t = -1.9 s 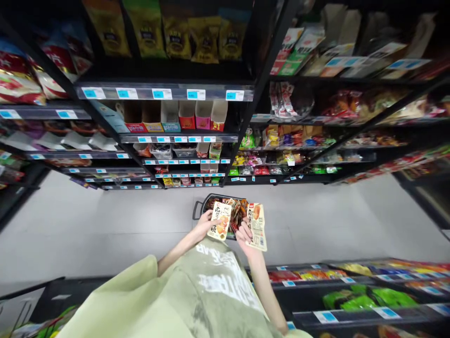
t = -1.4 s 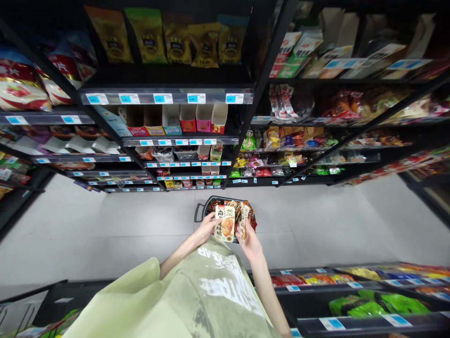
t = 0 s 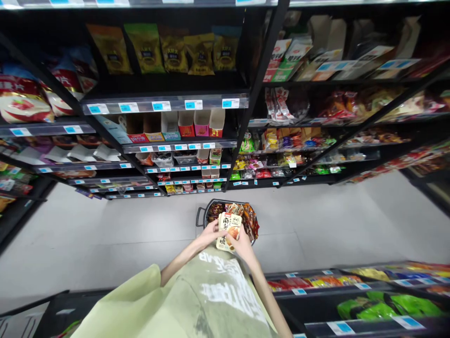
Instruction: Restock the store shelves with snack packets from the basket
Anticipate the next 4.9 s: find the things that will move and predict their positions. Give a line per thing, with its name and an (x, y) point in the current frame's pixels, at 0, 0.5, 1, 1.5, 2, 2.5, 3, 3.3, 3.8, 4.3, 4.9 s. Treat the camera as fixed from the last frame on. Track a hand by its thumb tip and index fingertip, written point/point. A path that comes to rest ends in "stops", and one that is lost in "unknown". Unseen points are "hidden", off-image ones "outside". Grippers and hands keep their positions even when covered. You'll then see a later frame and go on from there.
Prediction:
stack of cream snack packets: (226, 232) (219, 229) (214, 230) (222, 233) (223, 232) (221, 223) (205, 213) (225, 229) (215, 218) (214, 199) (214, 202)
cream snack packet: (232, 232) (229, 231) (240, 225) (233, 226) (233, 225) (227, 229) (250, 226) (228, 229) (217, 219) (215, 202) (215, 203)
left hand: (228, 233)/(227, 221) (224, 227)/(220, 218) (216, 221)/(217, 219) (223, 222)/(225, 221) (224, 222)/(225, 227) (217, 217)/(218, 217) (205, 214)/(202, 206) (224, 231)/(220, 212) (215, 213)/(213, 211) (214, 194)/(209, 193) (213, 204)/(212, 201)
right hand: (228, 234)/(232, 224) (225, 232)/(228, 226) (239, 227)/(241, 223) (227, 229)/(226, 225) (230, 228)/(240, 220) (232, 229)/(232, 230) (254, 224)/(254, 225) (234, 226)/(233, 227) (221, 216)/(220, 215) (220, 198)/(223, 198) (218, 202)/(220, 202)

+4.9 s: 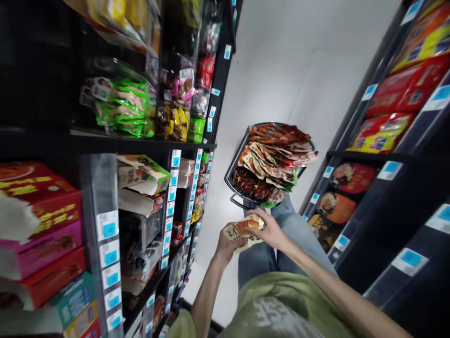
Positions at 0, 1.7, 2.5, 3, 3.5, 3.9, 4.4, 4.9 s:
right hand: (245, 227)/(245, 216) (243, 205)/(240, 204) (242, 200)/(239, 199) (270, 159)/(276, 156) (271, 162)/(269, 159) (278, 161)/(272, 159) (278, 173)/(273, 171) (280, 178)/(274, 177)

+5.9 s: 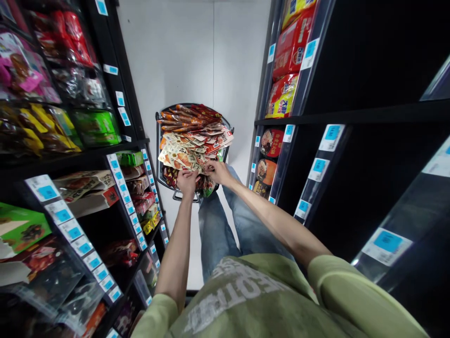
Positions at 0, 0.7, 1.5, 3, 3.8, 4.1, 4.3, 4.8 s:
small stack of cream snack packets: (190, 162) (196, 262) outside outside outside outside outside outside
left hand: (197, 170)/(188, 172) (178, 270)/(177, 255) outside outside outside outside outside outside
right hand: (205, 172)/(204, 171) (230, 260)/(226, 247) outside outside outside outside outside outside

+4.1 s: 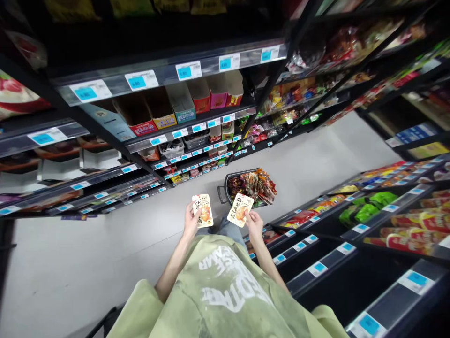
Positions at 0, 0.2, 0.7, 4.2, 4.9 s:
small stack of cream snack packets: (202, 210) (212, 209) (241, 203) hidden hidden
left hand: (202, 208)/(196, 201) (213, 206)/(207, 200) (240, 199)/(234, 199) unknown
right hand: (245, 212)/(247, 214) (248, 211)/(250, 213) (249, 203)/(248, 204) (241, 187)/(235, 192) (252, 181)/(252, 184)

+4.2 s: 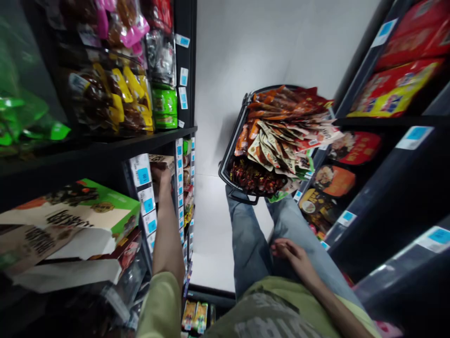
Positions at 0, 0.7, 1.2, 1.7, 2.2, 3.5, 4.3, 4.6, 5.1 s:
bunch of cream snack packets: hidden hidden hidden (283, 149) (292, 161) hidden outside outside hidden
right hand: (279, 243)/(275, 244) (280, 197)/(284, 192) (287, 160)/(288, 149) (285, 158)/(287, 151) (307, 180)/(307, 181) unknown

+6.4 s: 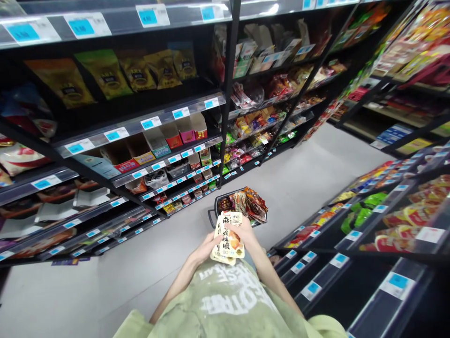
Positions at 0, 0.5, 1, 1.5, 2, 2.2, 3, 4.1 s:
bunch of cream snack packets: (229, 237) (221, 227) (221, 227) (219, 229) (217, 228) (219, 227) (218, 226) (228, 225)
left hand: (223, 236)/(228, 232) (214, 226)/(213, 219) (213, 226)/(213, 220) (216, 227)/(218, 224) (212, 226)/(215, 226) (221, 237)/(217, 225) (219, 232)/(213, 217) (211, 211)/(220, 206)
right hand: (224, 225)/(227, 218) (224, 222)/(227, 215) (231, 215)/(230, 212) (231, 214)/(220, 213) (220, 221)/(222, 215) (229, 217)/(229, 213) (228, 216)/(225, 214) (221, 225)/(226, 217)

